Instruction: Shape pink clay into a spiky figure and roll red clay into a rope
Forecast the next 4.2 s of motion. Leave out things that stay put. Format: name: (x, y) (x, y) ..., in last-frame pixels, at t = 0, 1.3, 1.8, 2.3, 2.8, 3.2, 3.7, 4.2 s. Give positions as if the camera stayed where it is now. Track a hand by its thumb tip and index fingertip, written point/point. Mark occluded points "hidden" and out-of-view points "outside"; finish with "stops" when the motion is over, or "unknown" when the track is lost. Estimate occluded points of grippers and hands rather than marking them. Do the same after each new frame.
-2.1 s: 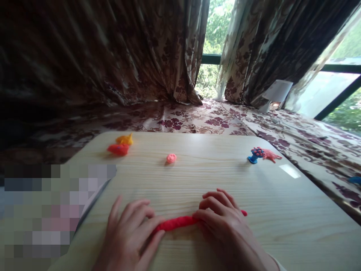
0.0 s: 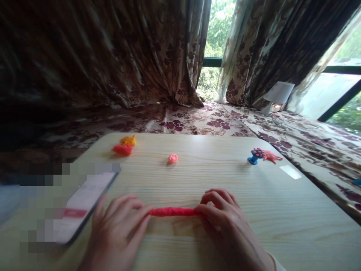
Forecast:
red clay rope: (175, 212) hidden hidden hidden hidden hidden (214, 213) (214, 213)
pink clay lump: (173, 159) (190, 163) (192, 168) (194, 169) (195, 169) (193, 168) (177, 153) (174, 159)
left hand: (144, 217)/(151, 208) (192, 161)/(194, 160) (197, 167)/(202, 168) (196, 166)/(200, 173) (193, 161)/(194, 176) (197, 167)/(196, 169) (178, 155)/(178, 152) (177, 160)/(179, 155)
right hand: (199, 211)/(196, 220) (197, 166)/(190, 159) (198, 172)/(196, 174) (197, 168)/(198, 173) (197, 174)/(192, 174) (204, 170)/(199, 173) (205, 161)/(201, 164) (202, 162)/(200, 164)

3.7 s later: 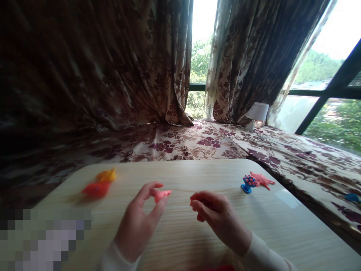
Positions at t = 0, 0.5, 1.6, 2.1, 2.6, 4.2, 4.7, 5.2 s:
short pink clay roll: (192, 203) (192, 206) (182, 216) (175, 222) hidden hidden hidden hidden
left hand: (163, 196)/(163, 191) (163, 201)/(166, 194) (172, 183)/(192, 182) (165, 183)/(187, 182) (144, 208)/(183, 195) (122, 231)/(154, 192) (131, 230)/(170, 194) (135, 223)/(176, 195)
right hand: (195, 201)/(191, 205) (191, 205)/(189, 207) (187, 216)/(177, 221) (180, 233)/(165, 216) outside/(145, 254) outside/(106, 255) outside/(137, 219) outside/(123, 239)

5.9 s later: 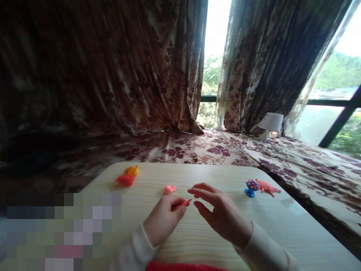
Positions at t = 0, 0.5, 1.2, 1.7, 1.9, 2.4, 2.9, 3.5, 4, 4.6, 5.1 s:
short pink clay roll: (186, 203) (192, 200) (189, 201) (188, 211) (187, 215) stops
thin pink clay strip: hidden hidden (200, 203) (196, 203) (194, 202) (193, 205) (191, 203) (190, 206) (191, 206) hidden hidden
left hand: (192, 208)/(195, 207) (194, 204)/(195, 212) (191, 207)/(191, 212) (188, 206)/(190, 203) (191, 205)/(194, 204) (191, 204)/(191, 209) (190, 201)/(193, 209) (190, 200)/(196, 208) (193, 203)/(200, 204) (176, 186)/(191, 185) (174, 184)/(190, 185)
right hand: (199, 202)/(187, 195) (200, 208)/(193, 208) (202, 206)/(199, 209) (197, 204)/(194, 205) (196, 205)/(193, 206) (195, 207)/(193, 207) (195, 208)/(188, 205) (195, 205)/(195, 211) (197, 205)/(188, 204) (191, 213)/(181, 194) (189, 214)/(182, 195)

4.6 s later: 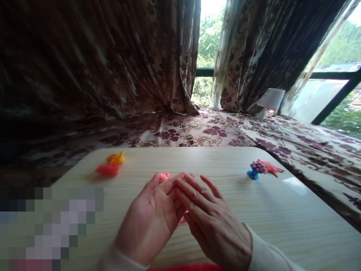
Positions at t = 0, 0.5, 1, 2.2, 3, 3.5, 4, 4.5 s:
thin pink clay strip: hidden hidden hidden (196, 194) (193, 195) (192, 195) (192, 202) (201, 198)
left hand: (169, 177)/(188, 176) (166, 176)/(187, 175) (163, 175)/(187, 172) (177, 184)/(187, 181) (198, 155)/(193, 151) (191, 198)/(189, 201) (196, 199)/(194, 206) (188, 200)/(189, 208)
right hand: (190, 208)/(176, 187) (187, 210)/(177, 188) (183, 218)/(173, 191) (199, 194)/(194, 197) (204, 190)/(197, 193) (195, 197)/(189, 200) (192, 202)/(188, 206) (200, 198)/(199, 204)

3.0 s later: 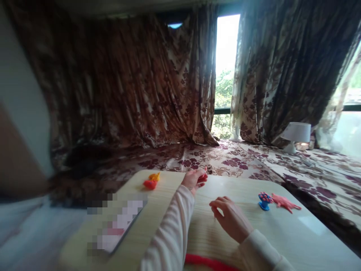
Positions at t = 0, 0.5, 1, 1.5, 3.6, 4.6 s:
thin pink clay strip: (204, 206) (203, 206) (202, 210) (209, 209) hidden (163, 246)
tiny pink clay bit: hidden hidden hidden (203, 217) (218, 214) (218, 214)
left hand: (208, 179)/(206, 176) (202, 207)/(201, 210) (205, 208)/(204, 214) (200, 210)/(201, 216) (144, 212)/(159, 197) (151, 210)/(172, 199)
right hand: (213, 206)/(207, 208) (205, 207)/(200, 208) (203, 211)/(199, 213) (209, 210)/(207, 214) unknown

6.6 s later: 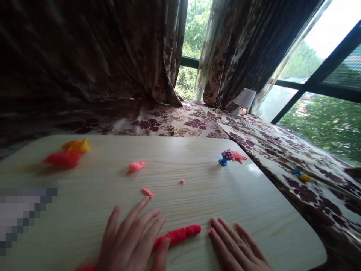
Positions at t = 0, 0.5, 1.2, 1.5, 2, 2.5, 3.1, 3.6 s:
thin pink clay strip: (210, 232) (210, 228) (208, 226) (205, 225) (203, 223) (214, 227) (208, 231) (204, 225)
left hand: (160, 240)/(164, 224) (159, 241)/(165, 223) (158, 240)/(164, 224) (160, 239)/(165, 222) (159, 240)/(164, 225) (166, 246)/(167, 229) (162, 243)/(166, 226) (162, 245)/(164, 226)
right hand: (218, 265)/(209, 232) (215, 259)/(208, 223) (216, 258)/(211, 219) (212, 255)/(207, 217) (212, 251)/(207, 215) (212, 262)/(203, 226) outside/(201, 234) (206, 270)/(196, 228)

